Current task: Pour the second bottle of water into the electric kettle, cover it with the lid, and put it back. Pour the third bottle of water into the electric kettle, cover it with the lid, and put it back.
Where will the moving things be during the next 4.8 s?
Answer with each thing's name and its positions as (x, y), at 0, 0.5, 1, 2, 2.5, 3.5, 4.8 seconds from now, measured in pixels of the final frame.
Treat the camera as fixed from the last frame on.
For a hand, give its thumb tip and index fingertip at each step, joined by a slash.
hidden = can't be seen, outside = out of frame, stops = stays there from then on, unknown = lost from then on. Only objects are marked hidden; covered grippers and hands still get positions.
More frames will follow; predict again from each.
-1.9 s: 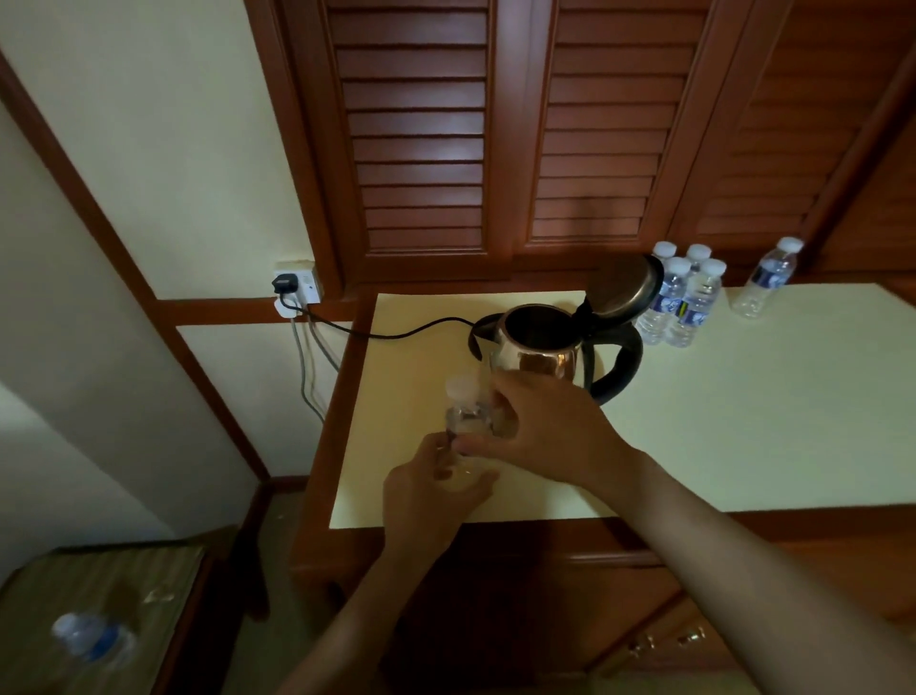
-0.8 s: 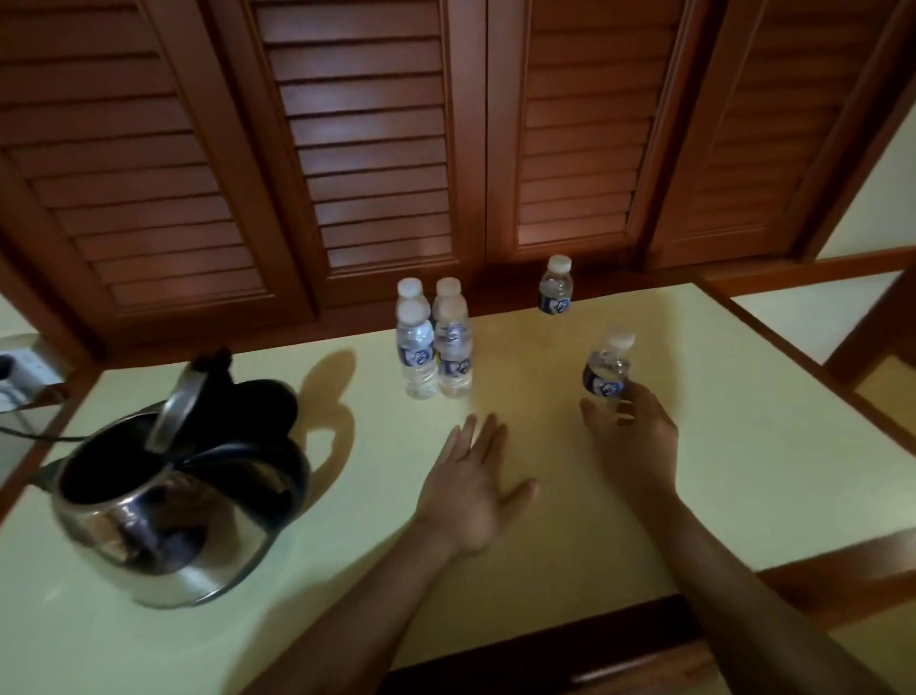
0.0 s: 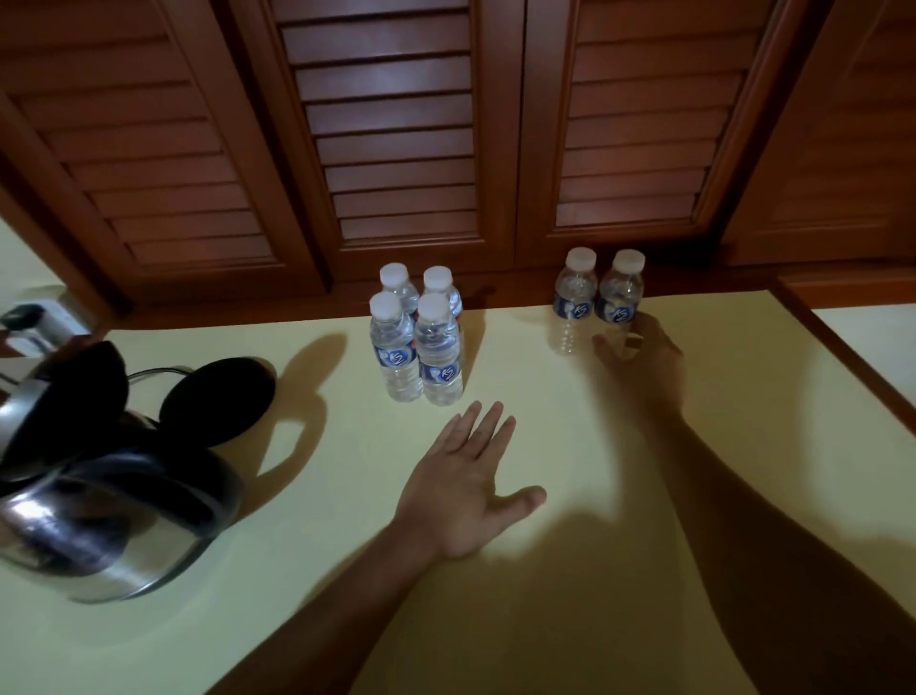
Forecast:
small clear water bottle with blue label: (439, 354) (439, 354) (439, 354) (437, 352) (443, 387) (17, 611) (28, 565)
white plastic bottle cap: (434, 305) (434, 305) (434, 305) (433, 305) (446, 336) outside outside
left hand: (540, 492)/(511, 413) (541, 490)/(511, 412) (540, 491)/(511, 412) (423, 479)/(381, 415) (426, 485)/(384, 416) outside/(15, 647) outside
right hand: (601, 337)/(627, 317) (596, 334)/(622, 313) (596, 335)/(621, 317) (415, 349)/(439, 330) (412, 382)/(451, 350) outside outside

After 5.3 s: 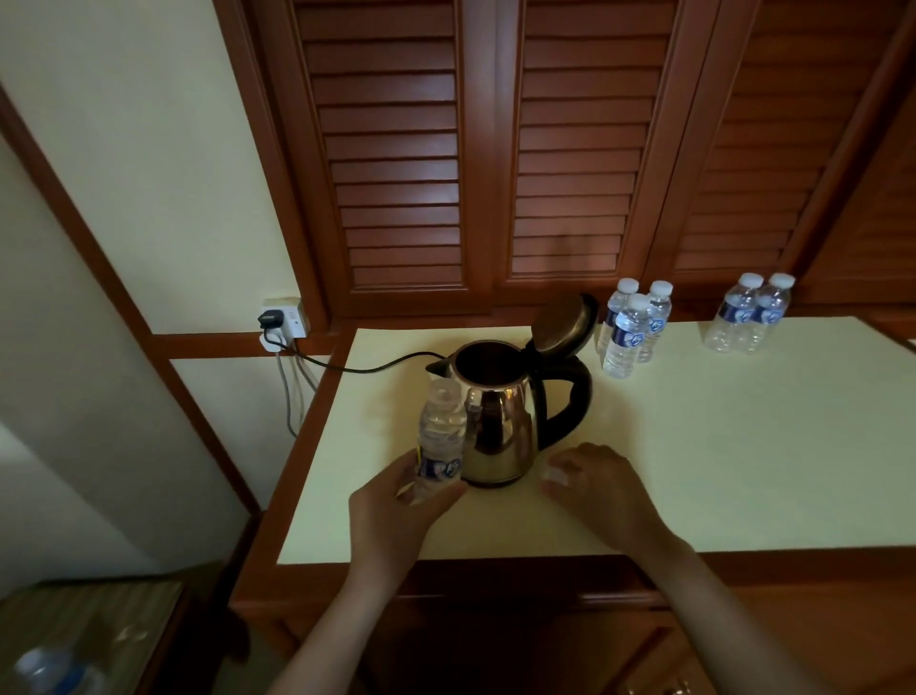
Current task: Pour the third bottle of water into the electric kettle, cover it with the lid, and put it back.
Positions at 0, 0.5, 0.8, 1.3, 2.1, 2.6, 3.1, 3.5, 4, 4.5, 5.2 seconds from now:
small clear water bottle with blue label: (441, 441) (411, 394) (401, 363) (406, 356) (410, 352) (413, 348) (411, 342) (414, 339) (419, 332) (428, 325) (440, 320)
left hand: (460, 492)/(432, 451) (422, 443)/(402, 411) (397, 403)/(386, 360) (381, 387)/(375, 333) (381, 376)/(379, 323) (379, 371)/(381, 319) (372, 368)/(380, 313) (373, 365)/(382, 309) (373, 357)/(389, 299) (372, 333)/(403, 280) (393, 320)/(413, 281)
right hand: (545, 485)/(551, 478) (541, 496)/(551, 480) (544, 493)/(555, 473) (553, 494)/(558, 471) (551, 493)/(553, 480) (553, 498)/(553, 481) (553, 495)/(556, 475) (552, 504)/(555, 491) (552, 489)/(554, 473) stops

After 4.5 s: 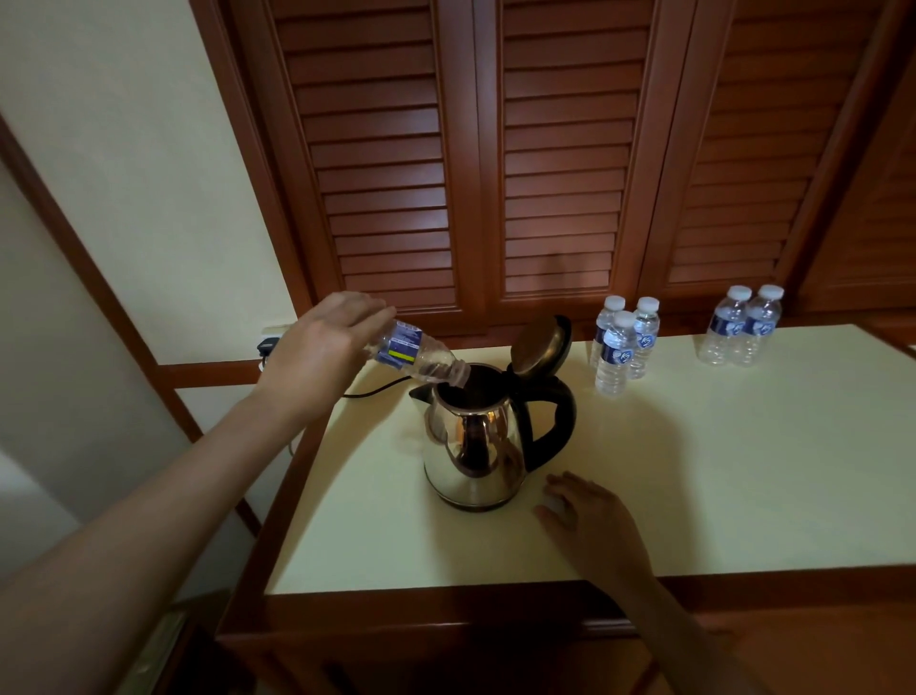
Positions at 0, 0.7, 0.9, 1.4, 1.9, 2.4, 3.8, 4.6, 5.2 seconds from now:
small clear water bottle with blue label: (408, 351) (418, 347) (393, 368) (392, 479) (426, 503) (429, 506) (442, 522) (719, 428) (788, 365)
white plastic bottle cap: (552, 502) (555, 503) (555, 506) (558, 507) (493, 484) (415, 466) (438, 474) (730, 369) (800, 329)
left hand: (353, 361)/(381, 309) (373, 348)/(389, 310) (382, 405)/(361, 358) (424, 520)/(401, 496) (454, 545)/(425, 515) (452, 549)/(427, 521) (463, 578)/(446, 530) (757, 510)/(706, 440) (744, 448)/(688, 402)
right hand: (541, 509)/(543, 492) (539, 512)/(546, 494) (539, 511)/(550, 500) (542, 521)/(568, 503) (485, 488)/(503, 482) (425, 470)/(394, 455) (425, 464)/(476, 484) (706, 468)/(716, 455) (776, 385)/(793, 375)

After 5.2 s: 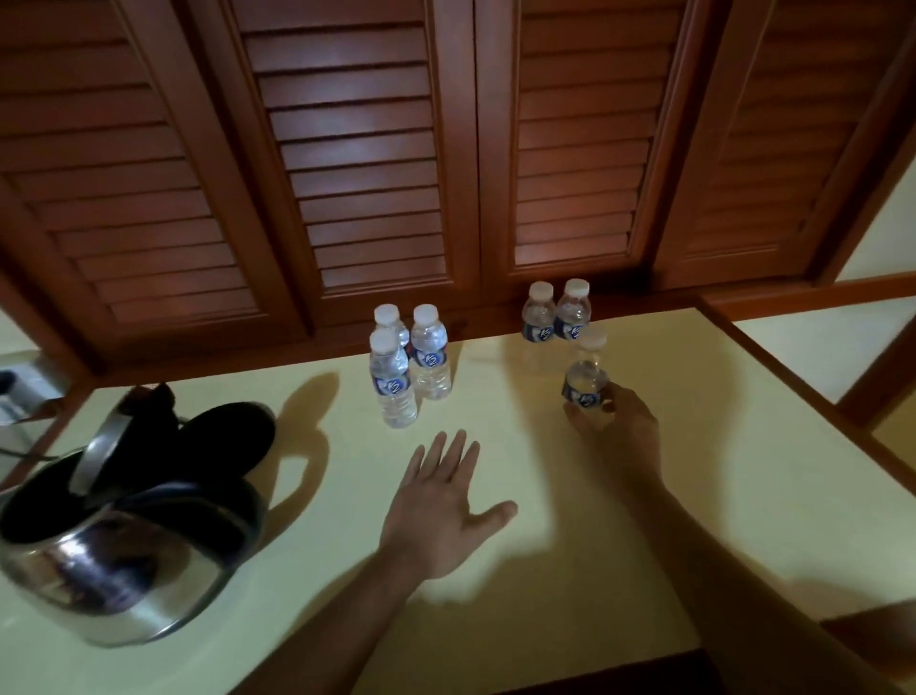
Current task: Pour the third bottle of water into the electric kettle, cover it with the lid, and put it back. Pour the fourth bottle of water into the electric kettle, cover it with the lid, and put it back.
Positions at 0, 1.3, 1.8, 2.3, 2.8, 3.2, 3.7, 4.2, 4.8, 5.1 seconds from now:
small clear water bottle with blue label: (585, 381) (587, 347) stops
small clear water bottle with blue label: (392, 380) (392, 380) (393, 378) (394, 399) (401, 467) (266, 555) outside outside outside outside
white plastic bottle cap: (593, 340) (596, 308) stops
white plastic bottle cap: (384, 340) (384, 340) (384, 339) (384, 358) (405, 413) (240, 498) outside outside (67, 678) (197, 627)
left hand: (511, 503)/(473, 436) (416, 481)/(373, 440) (413, 479)/(364, 440) (414, 481)/(363, 440) (424, 527)/(395, 480) (307, 622)/(280, 580) outside outside outside outside
right hand: (572, 407)/(597, 390) (531, 425)/(551, 393) (380, 413)/(405, 394) (377, 413)/(403, 404) (387, 500)/(405, 468) (207, 548)/(261, 509) outside outside (109, 674)/(110, 654) (209, 637)/(225, 606)

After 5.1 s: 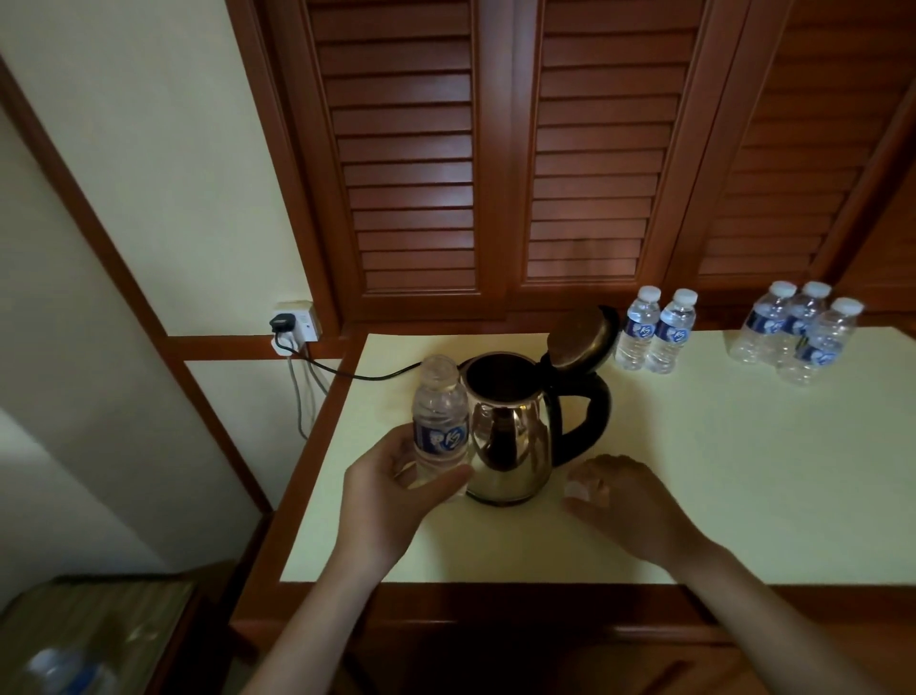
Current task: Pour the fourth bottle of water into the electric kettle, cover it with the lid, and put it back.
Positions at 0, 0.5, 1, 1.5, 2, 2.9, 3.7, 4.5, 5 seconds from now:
small clear water bottle with blue label: (441, 426) (430, 416) (408, 355) (424, 359) (427, 360) (425, 361) (426, 353) (435, 329) (448, 304)
white plastic bottle cap: (577, 490) (576, 509) (578, 504) stops
left hand: (467, 479)/(443, 436) (459, 466)/(439, 429) (416, 400)/(403, 358) (409, 396)/(411, 344) (400, 395)/(405, 339) (396, 388)/(405, 337) (395, 375)/(409, 324) (389, 340)/(413, 300) (409, 302)/(433, 267)

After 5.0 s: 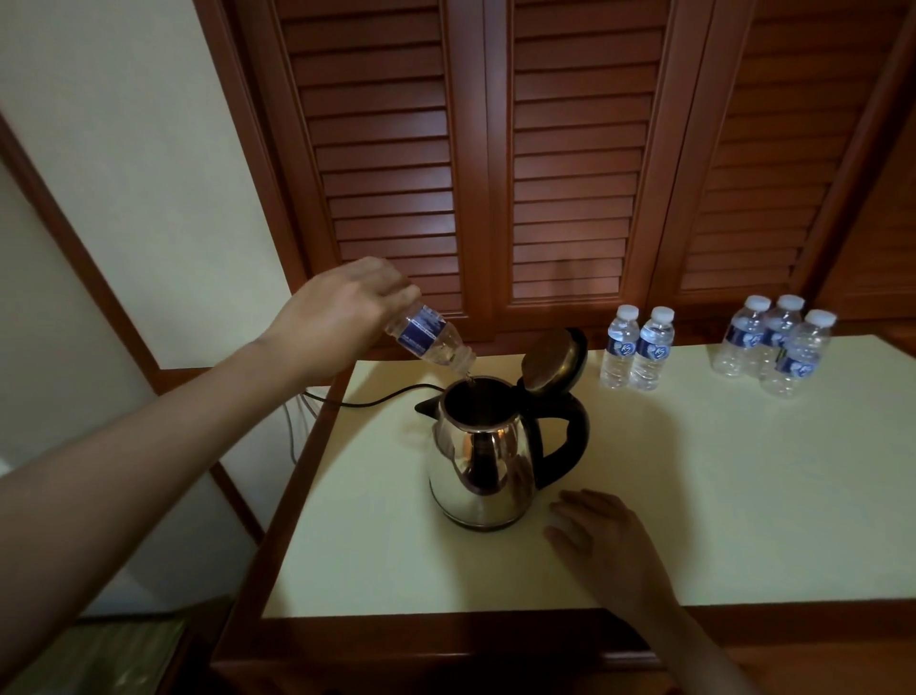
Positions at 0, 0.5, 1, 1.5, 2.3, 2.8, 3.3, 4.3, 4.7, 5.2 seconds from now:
small clear water bottle with blue label: (422, 332) (443, 349) (445, 361) (417, 393) (424, 505) (431, 511) (432, 513) (567, 540) (740, 437) (784, 402)
white plastic bottle cap: (564, 524) (563, 523) (564, 523) (565, 524) (497, 512) (417, 470) (417, 477) (578, 470) (744, 396) (788, 365)
left hand: (383, 332)/(405, 297) (417, 332)/(434, 312) (424, 341)/(433, 324) (404, 434)/(388, 380) (448, 546)/(431, 515) (446, 551)/(434, 517) (444, 557)/(435, 529) (593, 601)/(572, 569) (774, 474)/(755, 450) (758, 461)/(695, 421)
right hand: (553, 535)/(552, 512) (553, 535)/(553, 512) (552, 534)/(553, 512) (550, 533)/(564, 521) (489, 522)/(493, 509) (410, 480)/(396, 453) (403, 486)/(410, 469) (556, 456)/(622, 489) (739, 468)/(753, 434) (773, 426)/(789, 405)

